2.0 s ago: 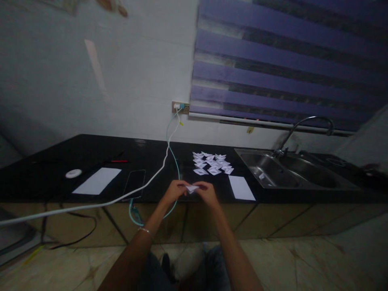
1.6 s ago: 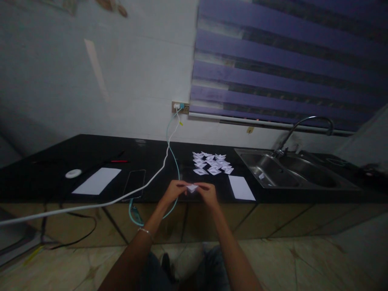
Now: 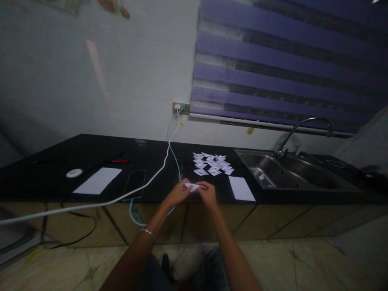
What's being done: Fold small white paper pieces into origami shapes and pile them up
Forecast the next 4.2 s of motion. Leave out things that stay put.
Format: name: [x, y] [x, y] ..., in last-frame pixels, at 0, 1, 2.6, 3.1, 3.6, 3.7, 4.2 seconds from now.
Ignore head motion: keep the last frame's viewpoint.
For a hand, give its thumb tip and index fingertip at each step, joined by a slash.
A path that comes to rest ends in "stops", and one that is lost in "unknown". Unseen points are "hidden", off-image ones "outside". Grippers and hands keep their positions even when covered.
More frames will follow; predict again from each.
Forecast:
small white folded origami paper: [193, 188] [192, 187] [192, 189] [193, 179] [194, 184] stops

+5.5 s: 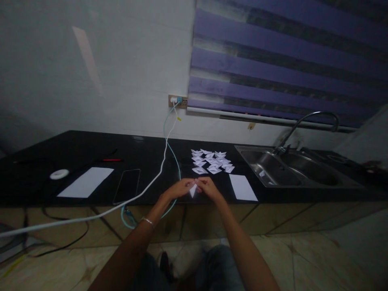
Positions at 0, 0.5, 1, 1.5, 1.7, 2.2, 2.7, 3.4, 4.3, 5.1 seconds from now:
small white folded origami paper: [193, 190] [193, 182] [194, 183] [194, 181] [195, 182] [194, 183] [193, 181] [192, 182] [195, 180] [191, 181]
left hand: [197, 183]/[200, 190] [193, 179]/[195, 186] [194, 180]/[194, 187] [193, 178]/[195, 186] [195, 180]/[197, 185] [196, 185]/[196, 188] [194, 182]/[195, 181] [193, 183]/[195, 182] unknown
right hand: [197, 180]/[199, 190] [196, 181]/[196, 184] [196, 183]/[196, 189] [196, 182]/[195, 184] [197, 182]/[195, 183] [195, 185]/[194, 186] [195, 183]/[195, 186] [194, 185]/[196, 187] [197, 183]/[195, 184] [196, 180]/[195, 181]

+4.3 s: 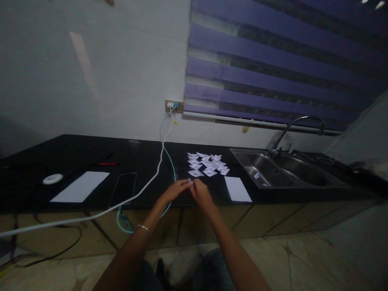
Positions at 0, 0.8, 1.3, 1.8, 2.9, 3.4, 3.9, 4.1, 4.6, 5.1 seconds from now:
right hand: [192, 186]/[191, 186] [192, 183]/[191, 184] [192, 185]/[192, 187] [193, 183]/[191, 187] [196, 180]/[193, 180] [197, 178]/[196, 180] [190, 185]/[190, 182] [191, 184]/[191, 182] stops

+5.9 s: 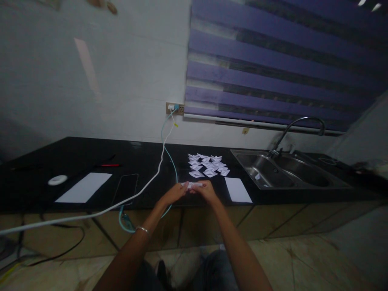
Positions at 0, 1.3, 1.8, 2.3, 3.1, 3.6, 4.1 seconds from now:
small white folded origami paper: [193, 185] [190, 185] [190, 188] [190, 188] [181, 155] stops
left hand: [189, 182]/[188, 194] [187, 183]/[188, 187] [189, 185]/[188, 189] [190, 183]/[189, 187] [176, 182]/[175, 185] [184, 179]/[186, 176] [181, 178]/[182, 178]
right hand: [193, 186]/[192, 188] [194, 185]/[193, 183] [191, 188]/[190, 186] [193, 186]/[190, 186] [184, 155]/[183, 154] unknown

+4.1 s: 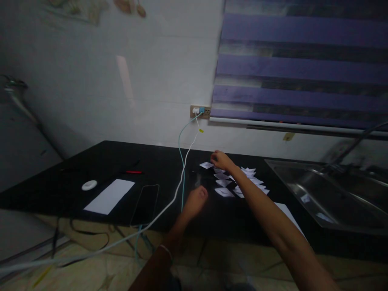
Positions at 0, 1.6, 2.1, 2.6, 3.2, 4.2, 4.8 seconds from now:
white rectangular paper sheet: [287, 217] [214, 210] [213, 208] [216, 206] [218, 214] [215, 210] [215, 210]
right hand: [214, 161]/[214, 160] [228, 206]/[228, 211] [222, 203]/[221, 199] [227, 200]/[228, 199] [227, 201]/[223, 198] [222, 207]/[222, 212] [222, 208]/[224, 214]

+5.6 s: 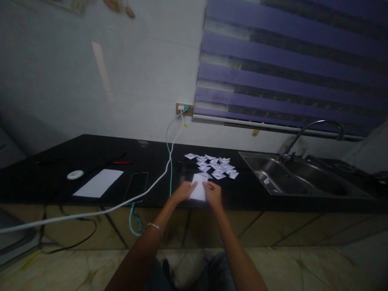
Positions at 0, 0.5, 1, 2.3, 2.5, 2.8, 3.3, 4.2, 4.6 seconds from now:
left hand: [198, 183]/[194, 195] [199, 186]/[190, 201] [198, 184]/[191, 198] [194, 178]/[193, 185] [193, 177]/[193, 187] [193, 178]/[194, 188] [195, 186]/[194, 189] [202, 188]/[202, 196] [201, 187]/[201, 190]
right hand: [204, 183]/[205, 190] [207, 181]/[206, 185] [204, 182]/[204, 187] [201, 185]/[201, 190] [201, 186]/[201, 190] [202, 185]/[202, 189] [204, 183]/[203, 184] [208, 182]/[208, 174] [202, 184]/[200, 187]

